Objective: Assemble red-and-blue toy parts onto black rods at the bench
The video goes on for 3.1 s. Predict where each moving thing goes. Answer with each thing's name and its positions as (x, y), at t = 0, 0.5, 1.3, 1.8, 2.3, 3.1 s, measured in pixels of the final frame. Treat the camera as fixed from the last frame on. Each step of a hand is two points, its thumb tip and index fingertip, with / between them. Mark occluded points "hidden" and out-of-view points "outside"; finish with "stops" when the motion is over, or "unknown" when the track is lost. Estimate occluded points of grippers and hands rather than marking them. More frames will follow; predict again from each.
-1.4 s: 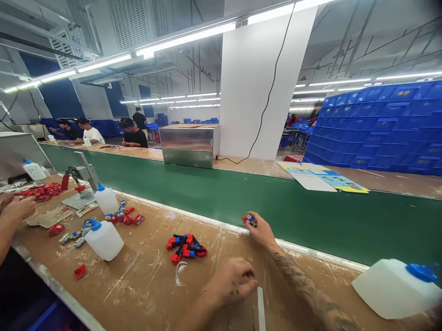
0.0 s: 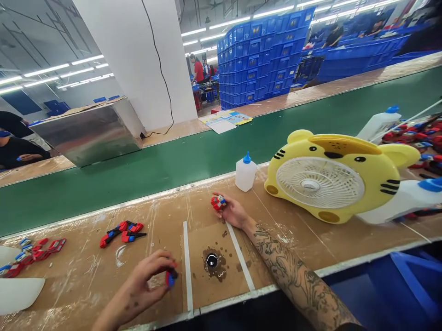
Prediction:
red toy body with blue-grey head: (218, 202) (218, 202) (216, 202) (211, 210) (208, 211) (198, 181)
red-and-blue toy arm with black rod: (170, 277) (206, 269) (207, 261) (192, 208) (199, 206) (194, 174)
left hand: (167, 281)/(175, 270) (195, 268)/(210, 273) (196, 260)/(211, 259) (195, 215)/(192, 204) (200, 213)/(200, 204) (202, 185)/(195, 172)
right hand: (222, 197)/(213, 193) (219, 199)/(212, 195) (218, 209)/(212, 198) (212, 224)/(206, 206) (208, 223)/(205, 205) (207, 211)/(211, 195)

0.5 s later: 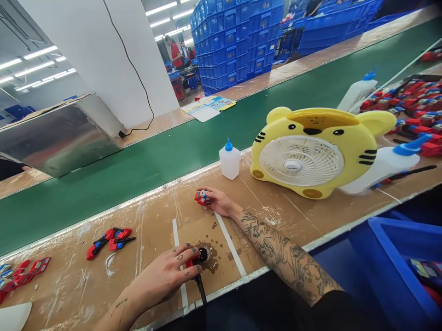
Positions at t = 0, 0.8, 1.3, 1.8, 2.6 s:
red toy body with blue-grey head: (202, 197) (199, 197) (193, 207) (193, 208) (183, 176)
red-and-blue toy arm with black rod: (195, 267) (195, 260) (176, 207) (184, 203) (179, 170)
left hand: (184, 268)/(200, 270) (184, 261)/(199, 257) (179, 214)/(176, 202) (185, 210)/(185, 201) (188, 180)/(179, 168)
right hand: (205, 193)/(198, 190) (203, 204)/(198, 193) (198, 220)/(192, 202) (196, 219)/(192, 200) (194, 207)/(197, 190)

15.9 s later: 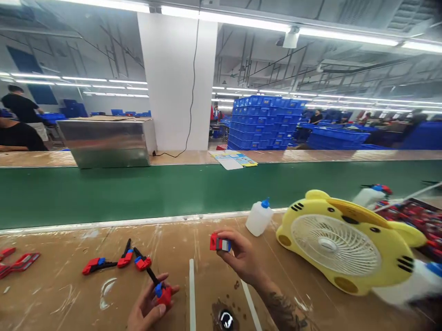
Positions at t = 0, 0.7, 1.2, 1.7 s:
red toy body with blue-grey head: (220, 243) (266, 295) (274, 312) (264, 312)
red-and-blue toy arm with black rod: hidden (222, 311) outside (229, 293)
right hand: (219, 250)/(217, 235) (272, 288)/(261, 272) (278, 328)/(271, 295) outside/(259, 294)

